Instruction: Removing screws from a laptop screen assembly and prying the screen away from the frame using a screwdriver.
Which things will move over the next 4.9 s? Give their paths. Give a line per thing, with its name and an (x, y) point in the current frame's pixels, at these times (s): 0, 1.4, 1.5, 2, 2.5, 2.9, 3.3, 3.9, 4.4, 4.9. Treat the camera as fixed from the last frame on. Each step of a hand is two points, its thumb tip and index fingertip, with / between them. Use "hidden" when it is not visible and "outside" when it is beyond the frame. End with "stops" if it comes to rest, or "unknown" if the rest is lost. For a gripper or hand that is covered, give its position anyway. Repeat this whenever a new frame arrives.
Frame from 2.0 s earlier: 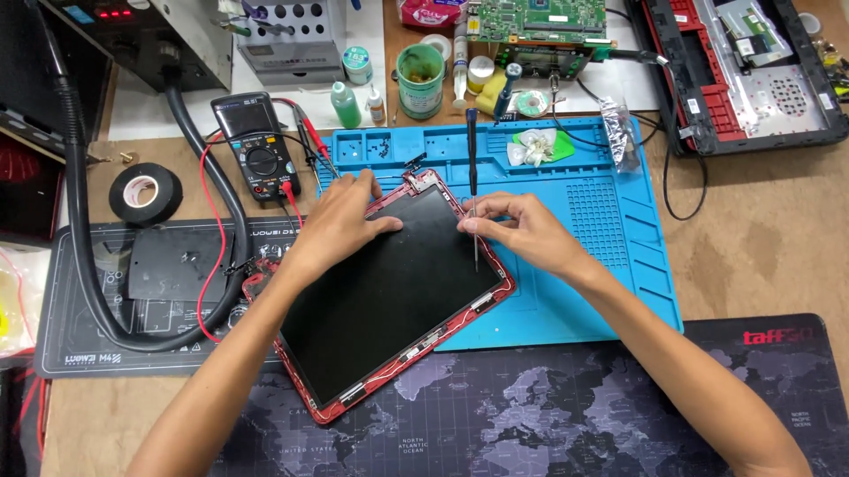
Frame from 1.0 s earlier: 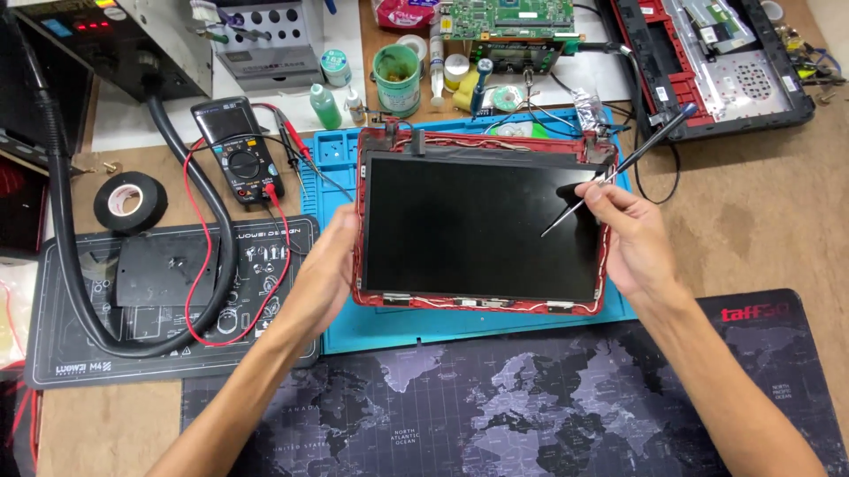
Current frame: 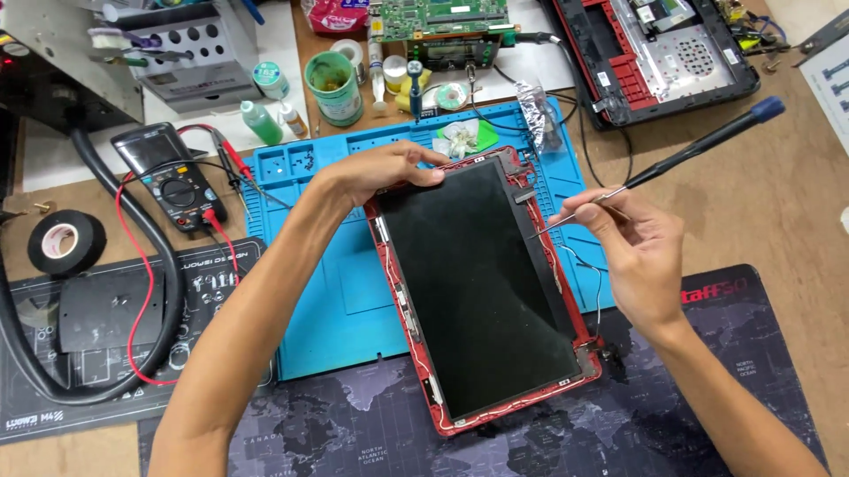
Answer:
long screwdriver with dark blue handle: (657, 170) (403, 137) (401, 138) (381, 139) (387, 143) (399, 147) (394, 142) (397, 147) (395, 137) (411, 116)
left hand: (445, 173)/(452, 166) (332, 98)/(361, 80) (330, 97)/(364, 78) (363, 128)/(396, 95) (382, 149)/(400, 145) (402, 155)/(396, 142) (409, 157)/(391, 131) (404, 164)/(398, 148) (395, 141)/(389, 139) (385, 200)/(387, 161)
right hand: (578, 204)/(567, 205) (386, 173)/(388, 169) (387, 175)/(387, 168) (378, 182)/(395, 174) (379, 186)/(386, 181) (384, 192)/(393, 185) (378, 187)/(388, 178) (385, 196)/(393, 178) (382, 185)/(386, 183) (392, 167)/(386, 165)

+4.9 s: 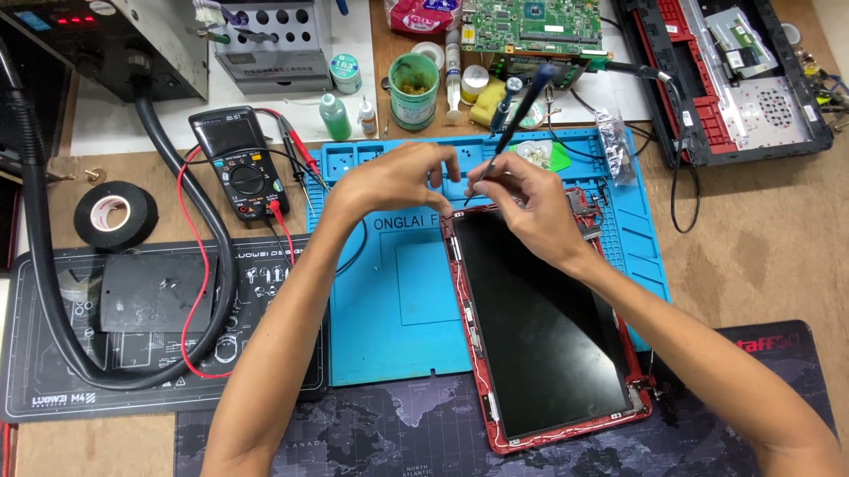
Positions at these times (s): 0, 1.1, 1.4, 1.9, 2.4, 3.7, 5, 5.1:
long screwdriver with dark blue handle: (505, 136) (607, 124) (630, 123) (658, 111) (654, 114) (651, 122) stops
left hand: (454, 215)/(458, 175) (412, 146)/(424, 144) (421, 156)/(438, 159) (411, 144)/(427, 143) (410, 145)/(422, 148) (415, 153)/(423, 162) (415, 144)/(420, 143) (426, 147)/(428, 145)
right hand: (475, 185)/(470, 182) (532, 157)/(529, 151) (554, 156)/(550, 148) (572, 145)/(569, 136) (568, 150)/(566, 140) (566, 152)/(564, 145) (571, 150)/(564, 146) (574, 149)/(561, 144)

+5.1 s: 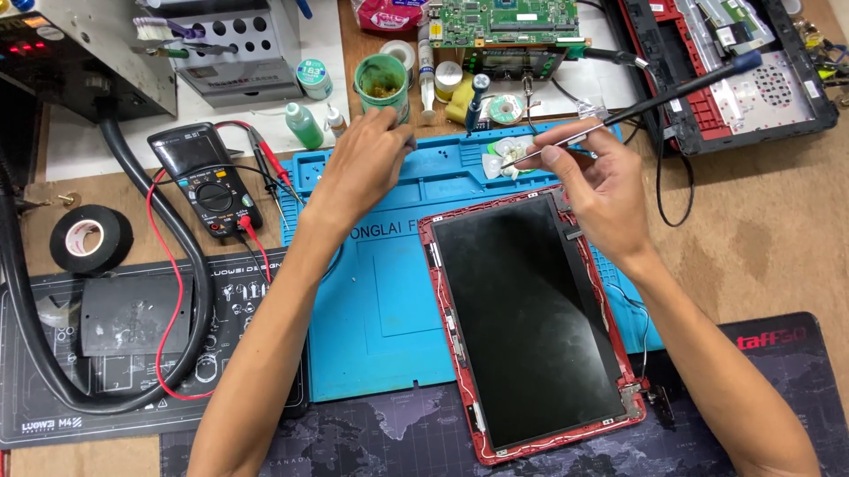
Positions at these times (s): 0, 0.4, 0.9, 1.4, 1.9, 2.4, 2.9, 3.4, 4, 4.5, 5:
laptop screen in red frame: (531, 325) (533, 327) (533, 323) (511, 360) (417, 301) (377, 241) (378, 232) (367, 235) (394, 295) (406, 304) (406, 304)
long screwdriver with dark blue handle: (629, 113) (593, 151) (607, 204) (575, 211) (575, 140) (579, 134) (588, 128) (582, 130) (525, 160) (558, 124) (521, 132)
left hand: (404, 148)/(406, 146) (495, 233)/(491, 200) (513, 221)/(495, 189) (469, 218)/(463, 241) (295, 222)/(304, 230) (235, 221)/(242, 234) (231, 222)/(239, 233) (208, 221)/(222, 238) (272, 292)/(276, 301) (349, 269)/(334, 292) (529, 136)/(551, 86)
right hand: (547, 146)/(533, 142) (551, 198)/(550, 204) (567, 251)/(567, 245) (531, 261)/(530, 253) (543, 198)/(538, 214) (548, 187)/(538, 200) (551, 181)/(539, 193) (547, 181)/(535, 194) (502, 210)/(503, 225) (524, 173)/(511, 178) (500, 179)/(494, 177)

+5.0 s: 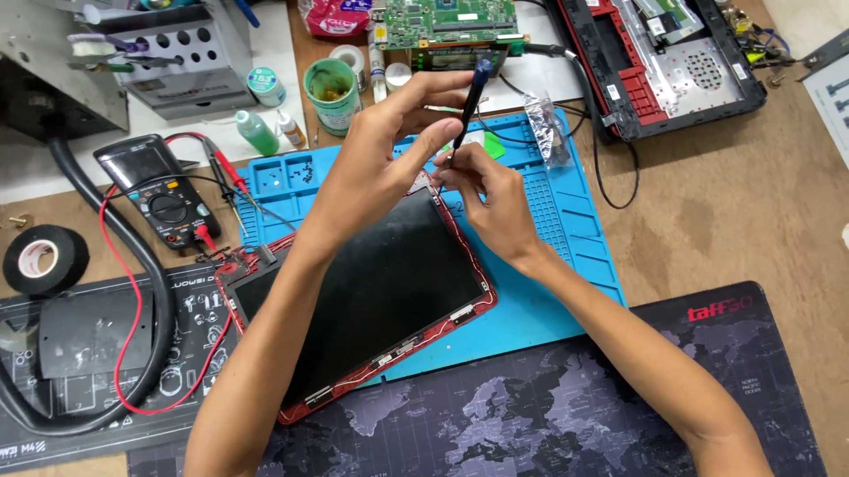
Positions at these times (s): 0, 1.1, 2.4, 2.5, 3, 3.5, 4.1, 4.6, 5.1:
long screwdriver with dark blue handle: (463, 125) (447, 136) (447, 140) (448, 142) (526, 120) (540, 122) (509, 97) (414, 154) (434, 156)
left hand: (458, 125)/(474, 77) (459, 147)/(464, 139) (462, 153)/(437, 148) (469, 164)/(443, 148) (425, 184)/(427, 182) (365, 161)/(361, 157) (347, 158)/(348, 163) (201, 268)/(206, 266) (223, 288)/(222, 260)
right hand: (448, 171)/(442, 169) (433, 181)/(441, 178) (432, 185)/(427, 168) (435, 181)/(431, 172) (447, 158)/(439, 152) (459, 150)/(450, 146) (457, 160)/(444, 153) (428, 206)/(429, 206) (438, 205)/(437, 208)

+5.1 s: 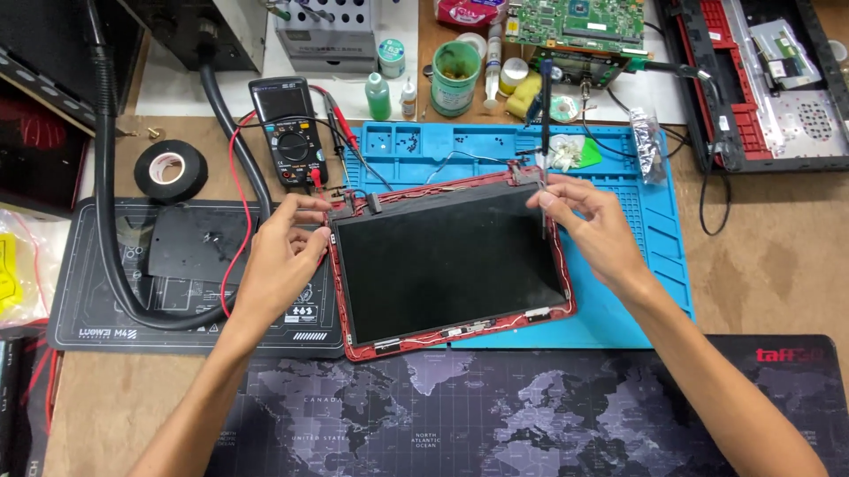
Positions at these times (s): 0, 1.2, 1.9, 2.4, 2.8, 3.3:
laptop screen in red frame: (451, 265) (526, 301) (518, 295) stops
long screwdriver with dark blue handle: (545, 148) (614, 249) (480, 124) (470, 129) (466, 135) (470, 137)
left hand: (323, 230)/(325, 205) (442, 204)/(474, 188) (485, 106)/(506, 69) (476, 116)/(505, 92) (468, 135)/(500, 130) (486, 156)/(460, 135)
right hand: (538, 195)/(533, 198) (651, 296)/(639, 300) (463, 173)/(473, 172) (455, 173)/(460, 174) (447, 179)/(457, 182) (445, 185)/(463, 173)

